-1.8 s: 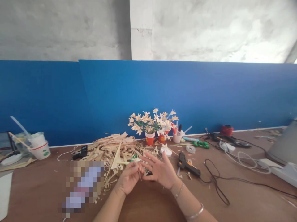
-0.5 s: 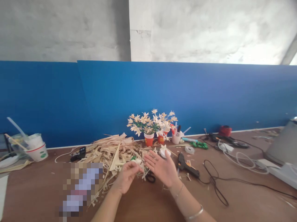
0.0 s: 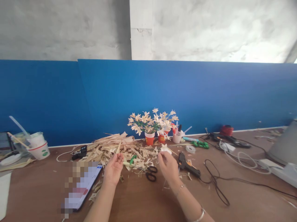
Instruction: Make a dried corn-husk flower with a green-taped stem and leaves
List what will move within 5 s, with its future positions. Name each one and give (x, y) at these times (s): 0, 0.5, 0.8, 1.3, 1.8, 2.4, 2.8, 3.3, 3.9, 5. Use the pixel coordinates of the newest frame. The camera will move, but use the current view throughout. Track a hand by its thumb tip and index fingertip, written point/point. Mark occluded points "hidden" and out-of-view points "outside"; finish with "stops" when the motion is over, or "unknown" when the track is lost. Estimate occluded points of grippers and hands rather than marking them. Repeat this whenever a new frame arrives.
small corn-husk flower on a stem: (117, 152) (134, 162) (126, 160) (115, 152) (121, 157) (125, 160) (121, 160) (133, 166) (122, 160) (146, 170)
left hand: (117, 156)/(116, 154) (134, 169)/(133, 170) (129, 165)/(128, 167) (114, 155)/(115, 152) (120, 160)/(123, 157) (128, 167)/(131, 164) (123, 163)/(127, 158) (134, 171)/(140, 164) (123, 164)/(128, 158) (147, 178)/(145, 177)
right hand: (158, 155)/(158, 156) (140, 174)/(140, 170) (152, 158)/(151, 165) (170, 150)/(168, 156) (149, 163)/(150, 163) (149, 160)/(149, 167) (152, 158)/(152, 159) (140, 171)/(143, 176) (161, 154)/(160, 154) (167, 149)/(148, 148)

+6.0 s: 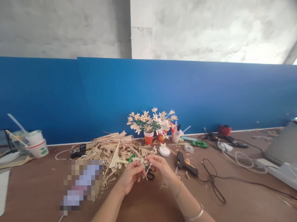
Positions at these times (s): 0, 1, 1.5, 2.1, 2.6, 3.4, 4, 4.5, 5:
black hot glue gun: (184, 164) (181, 161) (184, 159) (159, 161) (153, 165) stops
right hand: (150, 158)/(147, 158) (189, 168)/(186, 158) (187, 165)/(184, 157) (160, 163)/(161, 165) (155, 168)/(155, 167) (155, 169)/(156, 170) stops

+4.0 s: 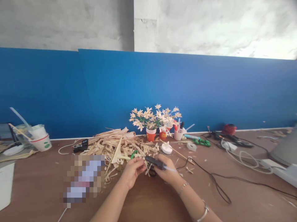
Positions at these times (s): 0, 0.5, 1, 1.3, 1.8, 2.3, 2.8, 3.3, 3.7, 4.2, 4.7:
small corn-husk flower on a stem: (142, 157) (142, 157) (142, 157) (142, 156) (142, 156) (142, 156) (144, 156) (140, 156) (148, 158) (123, 146) (139, 159)
black hot glue gun: (156, 163) (156, 164) (156, 164) (156, 164) (156, 164) (156, 164) (159, 161) (186, 156) (181, 155) (186, 161) (186, 161)
piece of green tape: (134, 154) (134, 154) (134, 154) (134, 154) (134, 154) (134, 154) (134, 154) (134, 154) (134, 154) (132, 157) (140, 158)
left hand: (146, 160)/(142, 162) (146, 161)/(142, 162) (146, 161)/(143, 162) (146, 161)/(143, 163) (146, 161)/(143, 163) (146, 161)/(143, 163) (145, 160)/(143, 163) (143, 159)/(141, 160) (149, 165)/(145, 167) (126, 152)/(125, 153) (137, 156)/(135, 157)
right hand: (157, 166)/(158, 167) (157, 167)/(159, 167) (157, 167)/(159, 168) (157, 167)/(159, 168) (157, 167)/(159, 168) (157, 167)/(159, 168) (156, 163)/(158, 166) (188, 162)/(188, 154) (185, 159)/(184, 158) (131, 152)/(135, 157) (142, 160)/(142, 160)

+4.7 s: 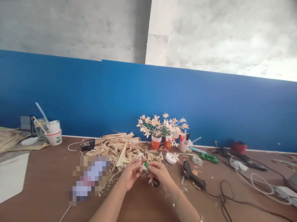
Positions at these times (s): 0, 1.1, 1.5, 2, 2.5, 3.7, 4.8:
small corn-husk flower on a stem: (143, 165) (150, 167) stops
piece of green tape: (146, 165) (150, 166) (149, 167) (150, 170) (150, 171) hidden hidden
left hand: (142, 162)/(139, 163) (150, 171)/(146, 172) (151, 172)/(147, 172) (151, 172)/(147, 173) (151, 172)/(147, 172) (154, 169)/(150, 173) (150, 169)/(149, 168)
right hand: (147, 167)/(147, 167) (150, 168)/(152, 171) (150, 168)/(152, 171) (150, 166)/(153, 172) (150, 167)/(152, 170) (152, 167)/(152, 171) (151, 169)/(152, 174)

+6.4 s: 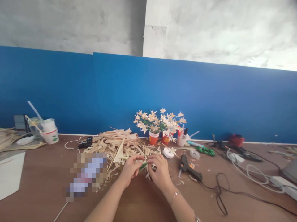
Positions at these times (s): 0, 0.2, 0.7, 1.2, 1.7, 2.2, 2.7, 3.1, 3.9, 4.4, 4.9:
small corn-husk flower on a stem: (149, 162) (150, 161) (149, 161) (149, 162) (149, 168) (151, 174) (148, 168) (149, 166) (150, 165) (150, 167) (148, 166)
left hand: (144, 162)/(144, 160) (148, 165)/(147, 162) (145, 165)/(147, 165) (146, 164)/(146, 165) (148, 167)/(146, 167) (150, 168)/(149, 169) (146, 162)/(145, 165) (145, 160)/(144, 164) (146, 161)/(145, 165) stops
right hand: (151, 165)/(148, 164) (152, 165)/(148, 164) (151, 165)/(148, 165) (150, 165)/(149, 165) (149, 167)/(149, 170) (150, 173)/(148, 173) (149, 163)/(148, 165) (148, 165)/(148, 164) (150, 166)/(149, 164) (149, 165)/(148, 165) (148, 166)/(149, 168)

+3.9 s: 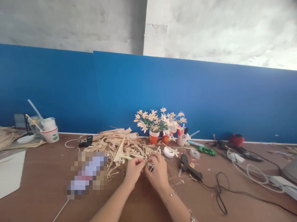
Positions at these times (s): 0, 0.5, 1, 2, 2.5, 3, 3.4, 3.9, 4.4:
small corn-husk flower on a stem: (150, 165) (150, 166) (148, 165) (149, 172) (148, 171) (150, 176) (150, 178) (150, 167) (149, 166)
left hand: (146, 160)/(145, 164) (146, 160)/(145, 164) (146, 163)/(145, 164) (148, 166)/(147, 167) (147, 165)/(145, 167) (149, 169)/(148, 171) (149, 169)/(147, 171) (146, 163)/(144, 166) (146, 163)/(145, 164)
right hand: (150, 166)/(149, 163) (149, 165)/(149, 164) (148, 165)/(149, 167) (150, 170)/(147, 169) (146, 168)/(148, 171) (148, 174)/(148, 174) (148, 175)/(148, 176) (148, 169)/(146, 167) (149, 165)/(147, 165)

